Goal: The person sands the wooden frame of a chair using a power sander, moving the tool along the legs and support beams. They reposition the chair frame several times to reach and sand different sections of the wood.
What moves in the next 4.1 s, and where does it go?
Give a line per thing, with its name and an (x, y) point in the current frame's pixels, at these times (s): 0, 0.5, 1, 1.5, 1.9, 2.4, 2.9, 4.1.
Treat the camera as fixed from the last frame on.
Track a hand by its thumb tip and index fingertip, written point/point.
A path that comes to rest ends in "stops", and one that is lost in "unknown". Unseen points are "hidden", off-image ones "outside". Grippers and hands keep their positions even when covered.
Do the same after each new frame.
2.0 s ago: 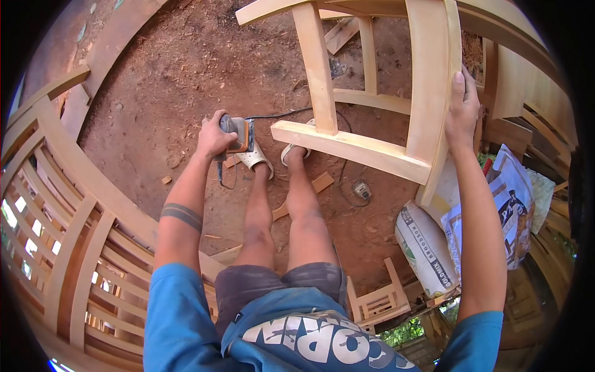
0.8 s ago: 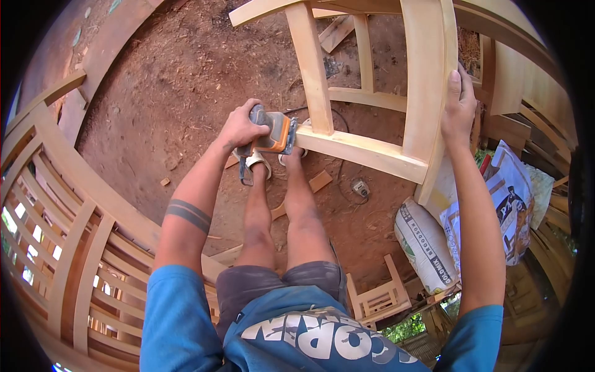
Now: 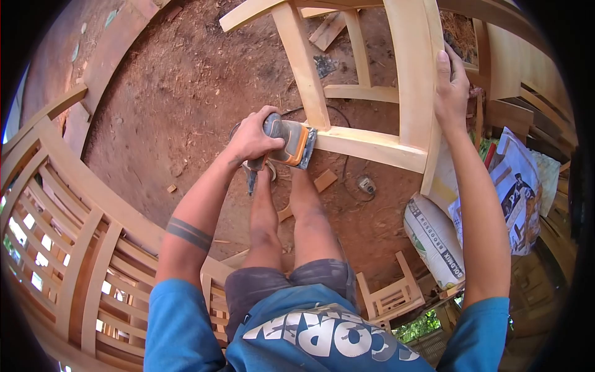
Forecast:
orange and grey power sander: (289, 142) (279, 131) (284, 128) (297, 130) (296, 131) (294, 128) (285, 125) (295, 126)
left hand: (280, 141)/(276, 114) (282, 120)/(283, 99) (284, 118)/(281, 99) (295, 119)/(292, 105) (296, 119)/(291, 105) (297, 117)/(294, 105) (288, 114)/(286, 105) (294, 114)/(291, 108)

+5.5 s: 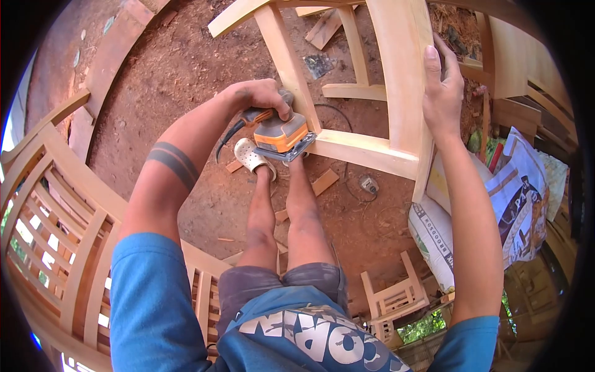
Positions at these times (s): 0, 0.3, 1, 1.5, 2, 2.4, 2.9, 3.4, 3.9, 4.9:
orange and grey power sander: (282, 131) (279, 132) (272, 131) (256, 132) (254, 146) (343, 135) (364, 127) stops
light wooden chair frame: (403, 74) (403, 76) (401, 73) (401, 71) (402, 71) (401, 56) (406, 46) (410, 32) (403, 43) (402, 42)
left hand: (282, 117)/(280, 114) (278, 119)/(276, 114) (275, 118)/(269, 114) (261, 118)/(255, 115) (244, 140)/(237, 117) (350, 122)/(336, 94) (386, 109)/(372, 90) (380, 108)/(375, 98) (378, 107)/(377, 96) (380, 107)/(377, 90)

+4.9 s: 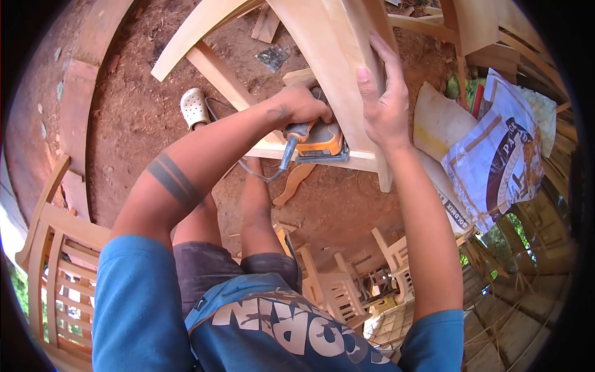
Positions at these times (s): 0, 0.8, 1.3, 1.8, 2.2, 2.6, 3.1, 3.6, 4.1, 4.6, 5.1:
orange and grey power sander: (318, 138) (308, 126) (311, 124) (304, 123) (301, 125) (302, 118) (305, 118) stops
left hand: (331, 117)/(327, 91) (316, 112)/(313, 89) (322, 110)/(318, 88) (308, 112)/(304, 87) (306, 114)/(301, 92) (309, 111)/(302, 88) (311, 105)/(306, 84) (314, 104)/(311, 80) (315, 103)/(311, 79) (311, 103)/(306, 80) (308, 107)/(305, 84)

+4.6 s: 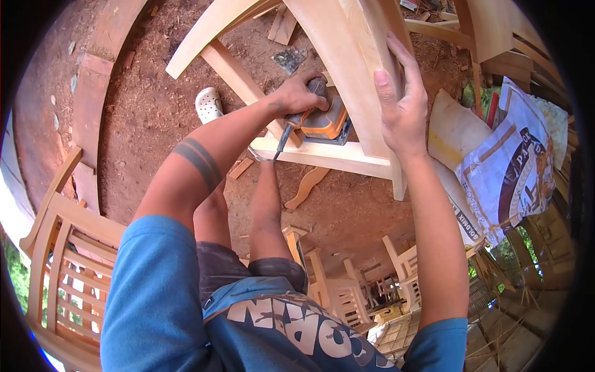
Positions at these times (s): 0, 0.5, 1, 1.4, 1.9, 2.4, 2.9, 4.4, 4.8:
orange and grey power sander: (323, 118) (323, 122) (313, 139) (329, 137) (335, 136) (333, 134) (316, 133) (334, 140) (333, 142)
left hand: (327, 106)/(322, 83) (324, 109)/(321, 86) (315, 126)/(314, 101) (332, 124)/(327, 96) (348, 118)/(349, 96) (348, 116)/(345, 96) (320, 122)/(314, 95) (351, 123)/(342, 94) (347, 126)/(334, 96)

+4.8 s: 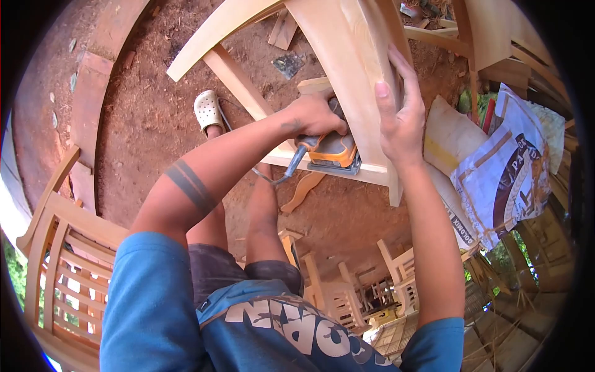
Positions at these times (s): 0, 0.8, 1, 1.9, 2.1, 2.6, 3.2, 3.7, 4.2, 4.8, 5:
orange and grey power sander: (332, 149) (314, 145) (325, 140) (241, 165) (249, 161) (256, 148) (255, 150) (255, 150) (253, 150) (252, 147) (258, 141)
light wooden chair frame: (351, 73) (343, 67) (343, 67) (350, 82) (354, 78) (361, 70) (359, 66) (362, 63) (365, 62) stops
left hand: (345, 134)/(334, 103) (322, 133)/(316, 104) (334, 129)/(329, 103) (233, 159)/(228, 134) (247, 151)/(247, 123) (258, 136)/(260, 111) (256, 138)/(257, 117) (257, 136)/(259, 122) (254, 141)/(257, 120) (252, 136)/(253, 112) (260, 132)/(262, 108)
right hand: (373, 80)/(390, 52) (367, 84)/(391, 52) (364, 86)/(392, 54) (360, 103)/(390, 61) (363, 103)/(395, 63) (369, 101)/(399, 63) (373, 102)/(399, 62) (373, 102)/(402, 64) stops

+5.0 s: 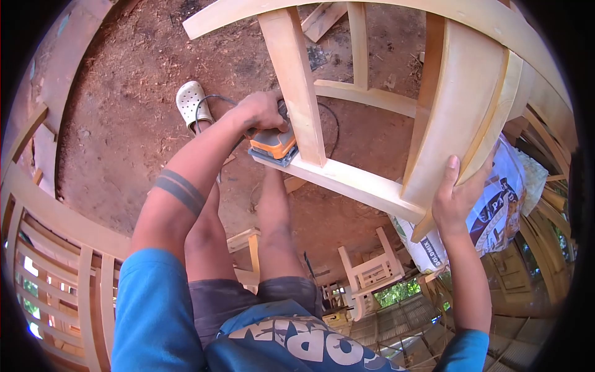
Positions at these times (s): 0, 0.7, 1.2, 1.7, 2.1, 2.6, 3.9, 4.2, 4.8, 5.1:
orange and grey power sander: (274, 142) (268, 138) (272, 147) (274, 150) (273, 150) (269, 149) (260, 153) (262, 152) (247, 140) (269, 147)
left hand: (283, 132)/(285, 102) (277, 128)/(279, 104) (280, 135)/(283, 107) (280, 138)/(282, 108) (280, 137)/(281, 109) (273, 139)/(277, 108) (262, 145)/(261, 116) (265, 143)/(265, 114) (250, 131)/(248, 108) (273, 136)/(276, 108)

